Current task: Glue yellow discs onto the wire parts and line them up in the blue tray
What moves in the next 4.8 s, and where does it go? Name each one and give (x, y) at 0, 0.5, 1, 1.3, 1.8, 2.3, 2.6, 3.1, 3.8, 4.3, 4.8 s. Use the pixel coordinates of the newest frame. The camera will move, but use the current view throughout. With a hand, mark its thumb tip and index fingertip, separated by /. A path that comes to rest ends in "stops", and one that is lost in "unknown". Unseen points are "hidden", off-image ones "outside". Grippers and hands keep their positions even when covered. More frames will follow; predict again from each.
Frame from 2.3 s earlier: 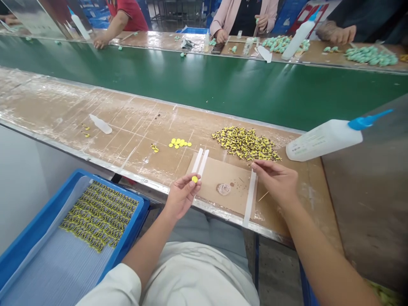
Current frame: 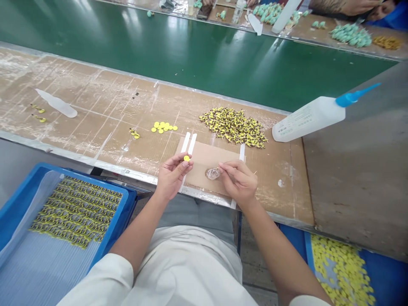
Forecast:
yellow disc: (186, 158) (188, 160) (189, 165) (208, 178) (213, 184) (213, 186) (213, 187) stops
small yellow and black wire part: (217, 168) (217, 168) (231, 167) (233, 178) (227, 184) (220, 187) (220, 187) (218, 188) stops
left hand: (188, 162)/(186, 154) (189, 163)/(187, 155) (189, 167)/(188, 160) (208, 181)/(208, 172) (213, 189)/(212, 178) (213, 192)/(213, 179) (213, 192)/(212, 180) (213, 194)/(212, 181) stops
right hand: (222, 170)/(220, 164) (222, 170)/(219, 164) (233, 167)/(235, 163) (239, 176)/(237, 170) (233, 184)/(235, 178) (226, 188)/(230, 183) (227, 189)/(229, 184) (225, 190)/(228, 185) (223, 191)/(226, 189) (222, 191)/(225, 190) (221, 192)/(223, 188)

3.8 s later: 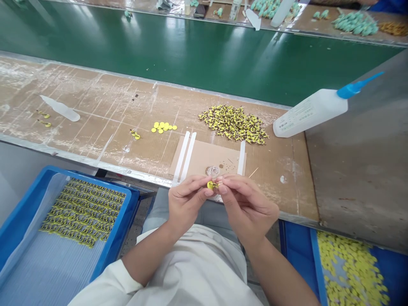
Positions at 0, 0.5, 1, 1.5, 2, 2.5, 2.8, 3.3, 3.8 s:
yellow disc: (210, 185) (210, 187) (210, 187) (207, 184) (207, 185) (208, 185) (211, 183) (214, 187) (214, 204)
small yellow and black wire part: (214, 185) (214, 187) (214, 186) (210, 184) (210, 184) (211, 185) (213, 182) (216, 185) (217, 200)
left hand: (212, 191)/(209, 179) (212, 192)/(209, 180) (213, 193)/(210, 181) (210, 190)/(207, 178) (210, 191)/(208, 178) (211, 191)/(209, 179) (212, 187)/(211, 177) (212, 191)/(213, 181) (215, 204)/(212, 197)
right hand: (221, 188)/(224, 185) (221, 188)/(222, 186) (219, 188)/(220, 185) (216, 185)/(217, 182) (215, 187)/(216, 183) (217, 187)/(217, 183) (219, 184)/(219, 178) (221, 182)/(220, 176) (219, 196)/(220, 190)

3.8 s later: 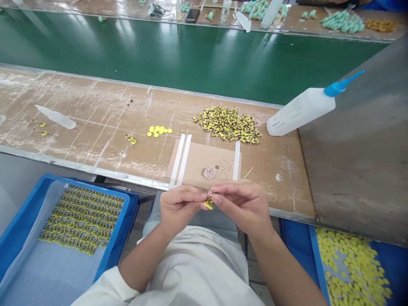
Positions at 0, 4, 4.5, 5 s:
yellow disc: (208, 206) (138, 143) stops
small yellow and black wire part: (210, 201) (137, 142) stops
right hand: (212, 197)/(213, 192) (235, 145)/(233, 146) (233, 145)/(234, 148) (239, 140)/(239, 147)

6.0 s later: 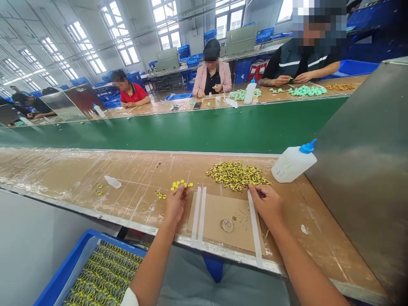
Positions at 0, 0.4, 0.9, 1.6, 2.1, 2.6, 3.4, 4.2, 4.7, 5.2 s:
yellow disc: hidden (213, 214) (219, 237) (187, 204) (187, 207) (189, 206) (186, 200) (204, 208) (207, 209) (208, 210)
small yellow and black wire part: hidden hidden hidden hidden hidden (245, 193) (243, 196) (236, 212) (231, 219) (229, 219)
left hand: (184, 185)/(187, 187) (212, 214)/(215, 216) (217, 234)/(221, 234) (186, 201)/(185, 202) (185, 205)/(184, 205) (187, 204)/(185, 204) (186, 201)/(184, 198) (205, 211)/(202, 204) (208, 212)/(206, 204) (208, 212)/(208, 205)
right hand: (249, 187)/(249, 192) (219, 219)/(215, 216) (227, 232)/(220, 233) (241, 185)/(246, 190) (241, 189)/(246, 191) (245, 197)/(245, 190) (243, 198)/(241, 190) (236, 211)/(238, 207) (235, 220)/(233, 218) (232, 221)/(233, 219)

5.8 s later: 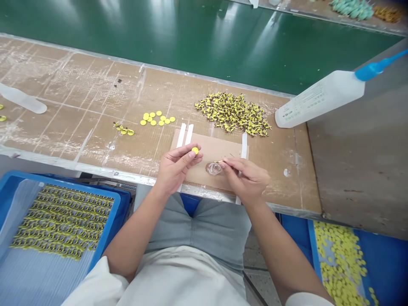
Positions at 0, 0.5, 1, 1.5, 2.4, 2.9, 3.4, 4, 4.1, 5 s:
yellow disc: (195, 150) (195, 150) (195, 151) (192, 152) (212, 186) stops
small yellow and black wire part: (218, 162) (222, 162) (220, 163) (229, 161) (226, 185) (220, 188) stops
left hand: (195, 153)/(195, 144) (195, 152)/(195, 144) (195, 152)/(195, 145) (194, 156)/(192, 146) (213, 188)/(215, 177) (211, 191)/(211, 178) stops
right hand: (222, 164)/(224, 162) (226, 163)/(225, 159) (224, 164)/(223, 159) (235, 162)/(237, 160) (233, 188)/(237, 185) (227, 189)/(232, 187) stops

